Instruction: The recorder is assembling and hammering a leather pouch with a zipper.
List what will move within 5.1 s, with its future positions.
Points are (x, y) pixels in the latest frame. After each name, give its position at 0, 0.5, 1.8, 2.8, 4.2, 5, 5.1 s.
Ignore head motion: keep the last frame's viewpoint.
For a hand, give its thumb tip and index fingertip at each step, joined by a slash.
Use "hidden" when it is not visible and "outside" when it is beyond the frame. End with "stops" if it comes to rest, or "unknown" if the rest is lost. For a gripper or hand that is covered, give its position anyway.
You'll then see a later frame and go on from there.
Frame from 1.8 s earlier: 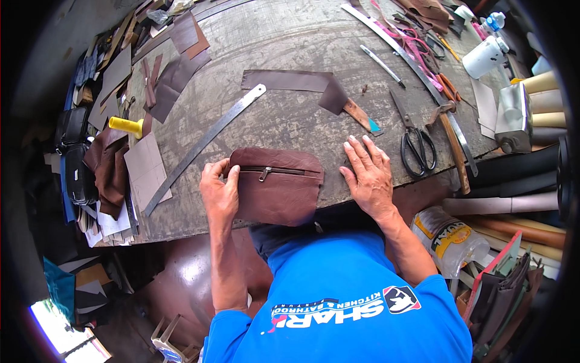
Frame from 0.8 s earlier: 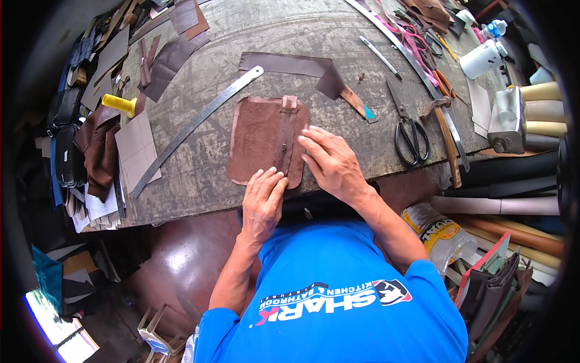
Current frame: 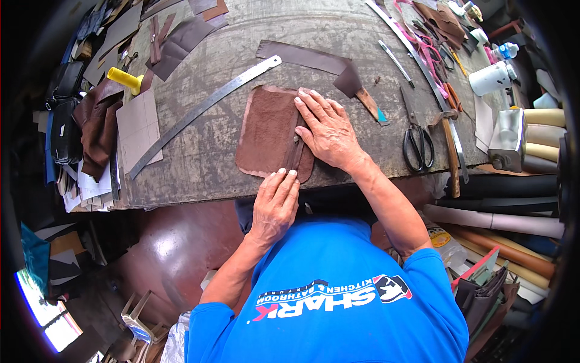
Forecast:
hammer with wooden handle: (449, 147) (449, 147) (380, 153) (332, 181) (458, 157) (453, 141) (453, 141)
left hand: (294, 192)/(298, 181) (302, 171)/(295, 148) (289, 162)/(293, 147) (291, 160)/(294, 145) (251, 131)/(237, 116) (246, 128)/(241, 123) (251, 127)/(246, 122)
right hand: (301, 130)/(300, 101) (301, 146)/(302, 100) (381, 159)/(380, 138) (332, 181)/(320, 152) (446, 139)/(452, 127) (490, 159)/(500, 163) (494, 158)/(503, 167)

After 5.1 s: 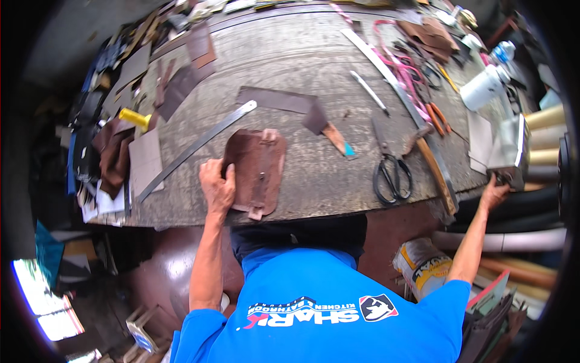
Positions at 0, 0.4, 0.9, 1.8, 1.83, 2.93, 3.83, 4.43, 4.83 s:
brown leather pouch panel with zipper: (255, 172) (255, 172) (239, 168) (234, 171) (234, 172) (284, 197) (321, 200) stops
left hand: (231, 166)/(227, 162) (230, 167)/(226, 164) (217, 166)/(213, 165) (212, 170)/(208, 170) (211, 171)/(207, 171) (280, 220)/(285, 213) (296, 196)/(311, 184) unknown
right hand: (492, 171)/(503, 179) (491, 171)/(502, 173) (519, 147)/(526, 149) (474, 179)/(478, 181) (473, 177)/(477, 180) (437, 215)/(440, 206) (353, 227)/(365, 218) (350, 217)/(361, 207) (337, 222)/(345, 211)

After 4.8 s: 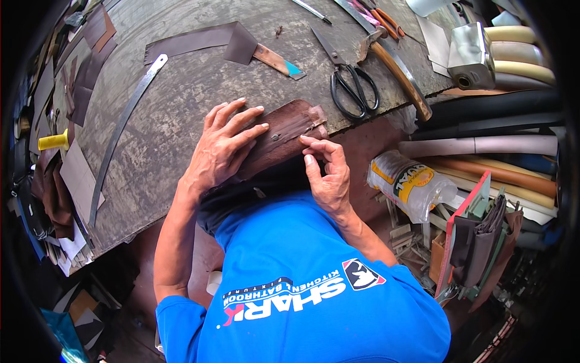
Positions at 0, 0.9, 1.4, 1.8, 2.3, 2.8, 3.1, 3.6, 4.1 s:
left hand: (251, 143)/(266, 125) (247, 137)/(254, 118) (244, 135)/(247, 113) stops
right hand: (308, 158)/(315, 142) (287, 176)/(284, 159) (275, 182)/(266, 171) (264, 190)/(255, 177) (256, 196)/(249, 186) (263, 197)/(250, 187) (273, 192)/(259, 182) (269, 194)/(263, 184) (258, 204)/(251, 198)

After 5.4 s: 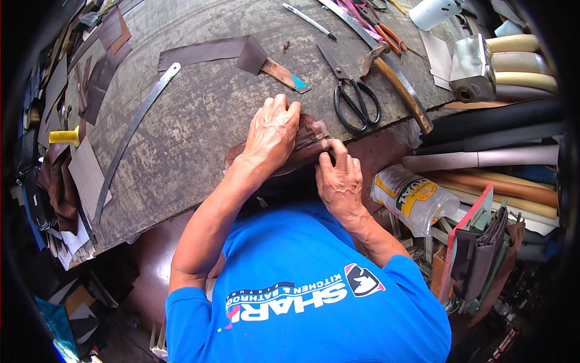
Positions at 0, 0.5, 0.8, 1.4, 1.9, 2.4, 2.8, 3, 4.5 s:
brown leather pouch panel with zipper: (292, 148) (325, 120) (199, 124) (192, 137) stops
dark brown rectangular lining fabric: (97, 89) (97, 89) (97, 89) (97, 89) (97, 89) (110, 85) (79, 80) (91, 139) (207, 179)
left hand: (292, 127)/(294, 111) (274, 113)/(279, 99) (198, 168)/(194, 156) (178, 193)/(169, 189) (115, 132)/(112, 128) (103, 77)/(98, 72) (64, 81)/(58, 79) (147, 184)/(135, 161) (188, 188)/(169, 183)
right hand: (324, 167)/(325, 159) (319, 181)/(324, 162) (339, 167)/(340, 151) (305, 139)/(299, 115) (296, 131)/(294, 106) (299, 140)/(297, 116) (297, 133)/(294, 109) (273, 158)/(256, 147) (261, 132)/(257, 113)

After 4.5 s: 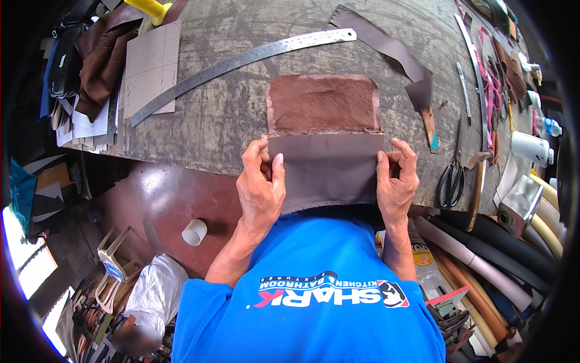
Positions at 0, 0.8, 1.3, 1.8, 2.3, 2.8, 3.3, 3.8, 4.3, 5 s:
dark brown rectangular lining fabric: (324, 171) (330, 168) (326, 164) (325, 161) (324, 163) (329, 165) (329, 173) (319, 165) (337, 167) (325, 162)
left hand: (283, 157)/(267, 140) (282, 160)/(283, 143) (270, 162)/(273, 145) (270, 163)/(273, 145) (266, 163)/(270, 144) (311, 161)/(311, 136) (325, 161)/(325, 136) (285, 155)/(274, 132) (330, 156)/(328, 131) (277, 153)/(268, 128)
right hand: (382, 155)/(393, 140) (386, 158)/(386, 146) (376, 162)/(379, 148) (375, 163)/(376, 142) (375, 161)/(378, 141) (347, 162)/(350, 137) (337, 162)/(337, 136) (359, 154)/(369, 135) (343, 152)/(351, 129) (373, 154)/(384, 132)

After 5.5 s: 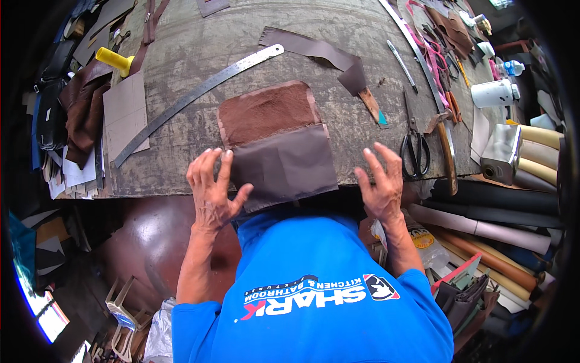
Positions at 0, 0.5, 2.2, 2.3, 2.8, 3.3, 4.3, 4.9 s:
brown leather pouch panel with zipper: (269, 118) (269, 118) (270, 149) (269, 151) (275, 151) (313, 171) (347, 182) (344, 181)
dark brown rectangular lining fabric: (283, 167) (289, 152) (248, 123) (246, 124) (251, 126) (301, 133) (345, 146) (345, 145)
left hand: (255, 187)/(236, 155) (264, 170)/(267, 162) (231, 111)/(223, 106) (230, 110)/(223, 106) (243, 115)/(222, 107) (290, 115)/(286, 106) (342, 126)/(337, 117) (345, 126)/(339, 113)
right hand: (354, 172)/(363, 151) (343, 184)/(351, 162) (472, 189)/(476, 190) (471, 182)/(475, 184) (474, 174)/(478, 180) (474, 176)/(478, 179) (380, 205)/(389, 195) (361, 200)/(372, 188)

